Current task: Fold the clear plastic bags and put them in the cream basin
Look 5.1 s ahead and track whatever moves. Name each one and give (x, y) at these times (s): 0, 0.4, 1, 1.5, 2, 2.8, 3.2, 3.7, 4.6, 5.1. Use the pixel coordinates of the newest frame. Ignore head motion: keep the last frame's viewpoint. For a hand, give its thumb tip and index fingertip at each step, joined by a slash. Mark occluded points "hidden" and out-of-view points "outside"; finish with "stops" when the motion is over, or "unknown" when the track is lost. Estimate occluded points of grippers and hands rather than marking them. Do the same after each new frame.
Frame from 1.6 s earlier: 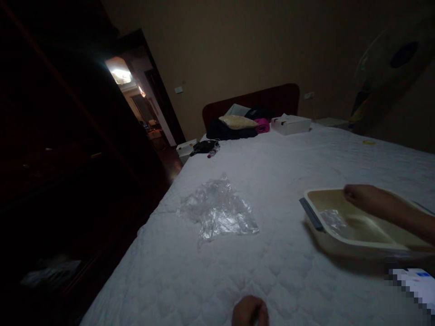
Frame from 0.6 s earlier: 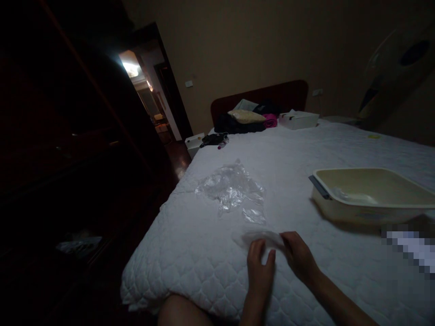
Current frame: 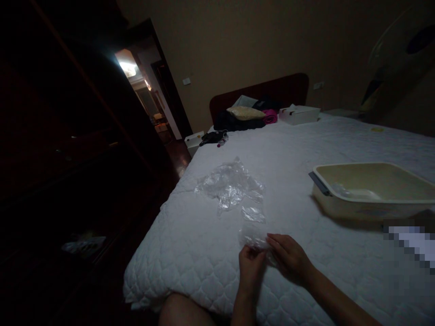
clear plastic bag: (258, 241) (266, 251) (285, 273) (278, 265) (293, 279) (292, 279) (287, 277) (290, 277) (307, 265) (302, 262)
left hand: (267, 249)/(263, 247) (263, 245)/(260, 255) (264, 250)/(262, 259) (256, 250)/(263, 254) (291, 279)/(271, 241) (264, 247)/(271, 256) (254, 244)/(264, 253) (273, 256)/(266, 258) (268, 243)/(269, 241) (272, 253)/(274, 241)
right hand: (275, 251)/(267, 243) (278, 247)/(274, 245) (282, 233)/(290, 244) (294, 226)/(292, 235) (279, 236)/(287, 252) (285, 233)/(282, 225) (285, 252)/(283, 229) (285, 249)/(284, 228) (300, 217)/(300, 221) (295, 209)/(293, 207)

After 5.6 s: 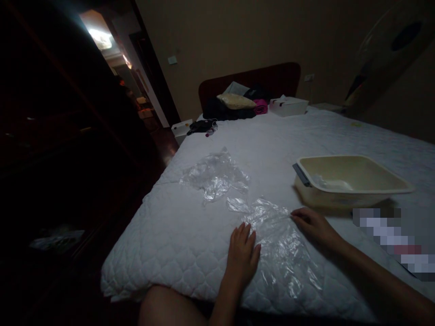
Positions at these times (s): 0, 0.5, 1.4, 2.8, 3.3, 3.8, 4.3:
clear plastic bag: (282, 249) (274, 242) (273, 237) (278, 237) (277, 233) (276, 230) (282, 238)
left hand: (256, 247)/(257, 235) (255, 264)/(264, 258) (260, 256)/(263, 252) (271, 273)/(275, 271) (270, 273)/(277, 266) (270, 273)/(276, 269) (277, 278)/(283, 265)
right hand: (293, 217)/(291, 218) (279, 272)/(266, 269) (276, 258)/(273, 245) (292, 273)/(281, 264) (284, 256)/(284, 250) (282, 251)/(280, 250) (312, 267)/(297, 257)

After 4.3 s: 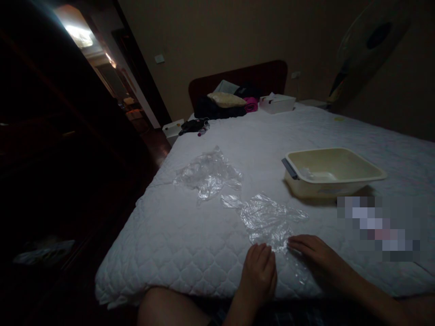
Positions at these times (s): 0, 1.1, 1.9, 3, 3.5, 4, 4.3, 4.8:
clear plastic bag: (274, 229) (278, 228) (280, 225) (286, 233) (287, 231) (289, 232) (291, 234) (292, 232)
left hand: (271, 267)/(276, 254) (273, 267)/(277, 257) (280, 267)/(282, 251) (279, 266)/(281, 252) stops
right hand: (302, 254)/(288, 246) (284, 245)/(284, 243) (297, 256)/(301, 250) (298, 267)/(311, 270) (332, 269)/(318, 259) (325, 279)/(306, 264) (318, 264)/(305, 253) (304, 250)/(292, 244)

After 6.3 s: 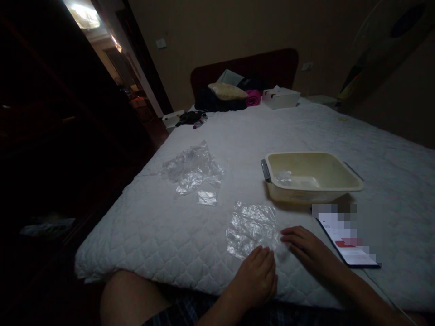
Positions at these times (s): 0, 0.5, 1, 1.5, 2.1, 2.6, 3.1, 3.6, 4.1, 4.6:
clear plastic bag: (254, 232) (252, 232) (245, 232) (244, 231) (244, 231) (244, 237) stops
left hand: (277, 277)/(278, 261) (275, 280)/(280, 262) (222, 229)/(226, 223) (218, 220)/(220, 220) (223, 220)/(222, 220) (223, 221)/(223, 220) (217, 223)/(222, 221) (218, 224)/(217, 217) (223, 235)/(220, 239) (224, 235)/(223, 229)
right hand: (289, 245)/(281, 242) (274, 235)/(274, 232) (264, 221)/(262, 217) (257, 214)/(259, 215) (258, 211)/(258, 211) (259, 212)/(261, 212) (256, 215)/(259, 216) (260, 212)/(260, 211) (257, 220)/(263, 229) (257, 224)/(261, 226)

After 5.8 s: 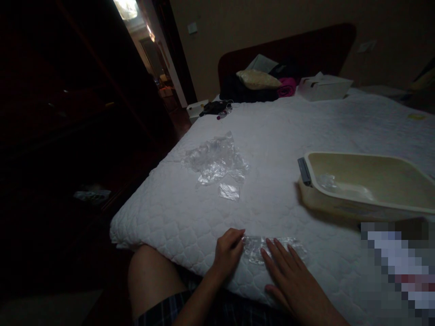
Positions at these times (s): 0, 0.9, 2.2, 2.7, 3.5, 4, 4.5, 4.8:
clear plastic bag: (271, 249) (267, 255) (265, 252) (268, 247) (263, 259) (262, 264) (264, 264) (264, 246)
left hand: (242, 240)/(247, 233) (250, 278)/(257, 257) (247, 275)/(254, 256) (249, 275)/(253, 256) (256, 262)/(261, 256) (243, 263)/(256, 255) (251, 263)/(256, 255) (254, 254)/(258, 253)
right hand: (268, 280)/(260, 253) (273, 288)/(262, 260) (275, 268)/(269, 243) (285, 271)/(274, 256) (284, 270)/(272, 262) (283, 274)/(270, 259) (280, 273)/(271, 259) (275, 260)/(272, 259)

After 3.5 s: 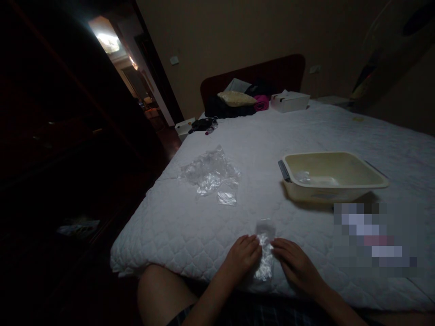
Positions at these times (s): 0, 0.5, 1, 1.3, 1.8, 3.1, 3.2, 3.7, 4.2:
clear plastic bag: (264, 251) (264, 255) (266, 255) (263, 239) (262, 233) (265, 233) (265, 233) (265, 231) (259, 235)
left hand: (259, 255)/(262, 248) (248, 258)/(258, 247) (255, 256)/(258, 248) (256, 247)/(259, 246) (255, 238)/(255, 235) (259, 239)/(260, 230) (259, 240)/(260, 230) (254, 242)/(257, 228) (255, 236)/(255, 240)
right hand: (283, 256)/(272, 251) (283, 259)/(270, 249) (280, 260)/(271, 249) (274, 249)/(272, 249) (269, 236)/(269, 238) (276, 235)/(274, 227) (278, 243)/(274, 232) (278, 242)/(271, 235) (279, 237)/(278, 228)

